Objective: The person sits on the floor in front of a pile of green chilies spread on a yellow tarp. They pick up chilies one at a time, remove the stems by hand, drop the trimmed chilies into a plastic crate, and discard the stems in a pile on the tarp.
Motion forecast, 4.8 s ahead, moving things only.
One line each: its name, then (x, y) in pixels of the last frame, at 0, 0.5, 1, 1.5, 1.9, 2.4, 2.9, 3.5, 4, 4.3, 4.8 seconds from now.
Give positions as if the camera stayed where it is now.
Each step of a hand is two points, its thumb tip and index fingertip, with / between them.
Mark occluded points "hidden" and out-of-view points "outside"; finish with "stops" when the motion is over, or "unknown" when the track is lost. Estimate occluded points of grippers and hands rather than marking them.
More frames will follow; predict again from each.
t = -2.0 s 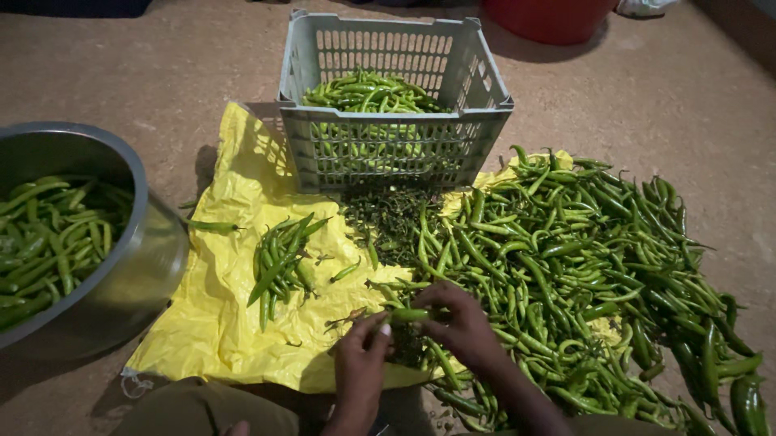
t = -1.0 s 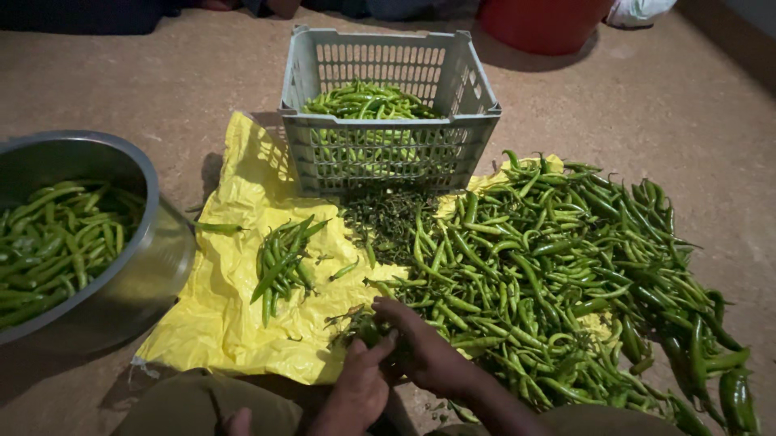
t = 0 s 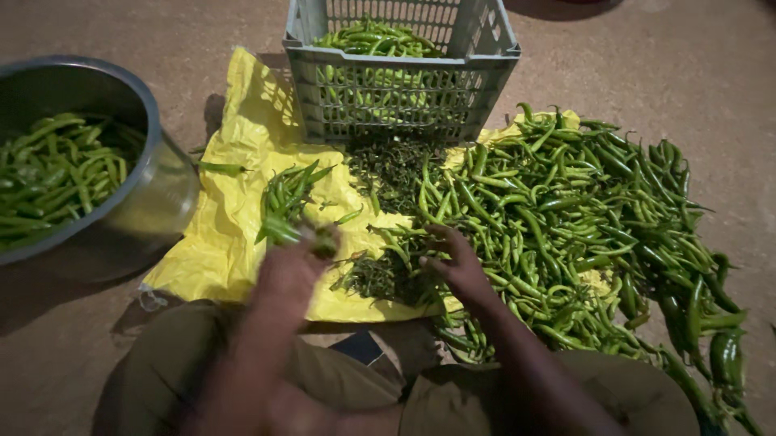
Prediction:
left hand: (319, 229)/(323, 221) (281, 233)/(291, 219) (336, 229)/(322, 211) (424, 312)/(400, 270) (424, 309)/(407, 272) (423, 287)/(416, 265) (417, 269)/(421, 263) (413, 274)/(424, 281) (409, 266)/(417, 267) (418, 273)/(418, 264) (412, 288)/(408, 274)
right hand: (422, 261)/(428, 229) (420, 258)/(427, 227) (469, 249)/(487, 226) (456, 273)/(470, 229) (448, 273)/(458, 255) (460, 254)/(464, 256) (424, 267)/(426, 264) (428, 260)/(426, 270) (447, 248)/(462, 256) (436, 279)/(438, 275) (416, 272)/(408, 265)

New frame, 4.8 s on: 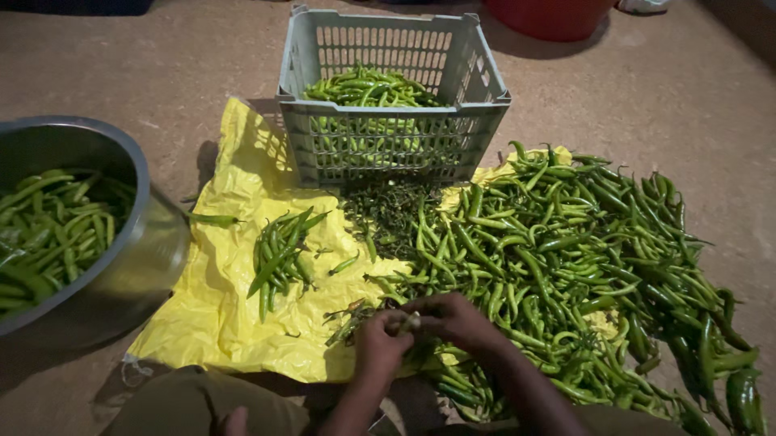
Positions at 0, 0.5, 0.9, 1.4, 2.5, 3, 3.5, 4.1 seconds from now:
bunch of green chilies: (406, 323) (404, 313) (400, 311) (388, 312) (405, 311) (405, 306) (407, 305) (386, 288)
left hand: (412, 335)/(408, 319) (410, 334)/(402, 324) (414, 322)/(397, 317) (399, 317)/(404, 322) (419, 310)/(407, 284) (408, 317)/(405, 322) (412, 314)/(408, 323) (402, 296)/(395, 289)
right hand: (416, 320)/(408, 312) (419, 323)/(420, 319) (440, 295)/(446, 310) (434, 345)/(428, 332) (422, 304)/(414, 304) (428, 298)/(428, 298) (427, 310)/(431, 304) (407, 330)/(414, 324)

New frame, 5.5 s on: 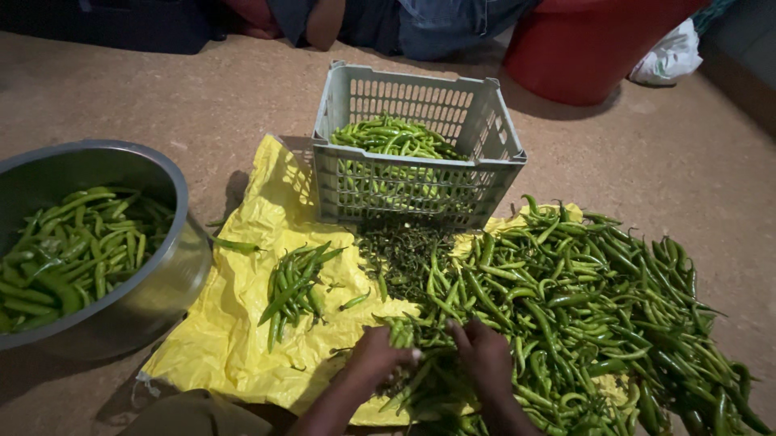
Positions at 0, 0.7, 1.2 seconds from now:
left hand: (416, 354)/(406, 347) (401, 328)/(399, 329) (406, 329)/(407, 330)
right hand: (451, 328)/(460, 341) (443, 353)/(447, 334) (403, 388)/(401, 371)

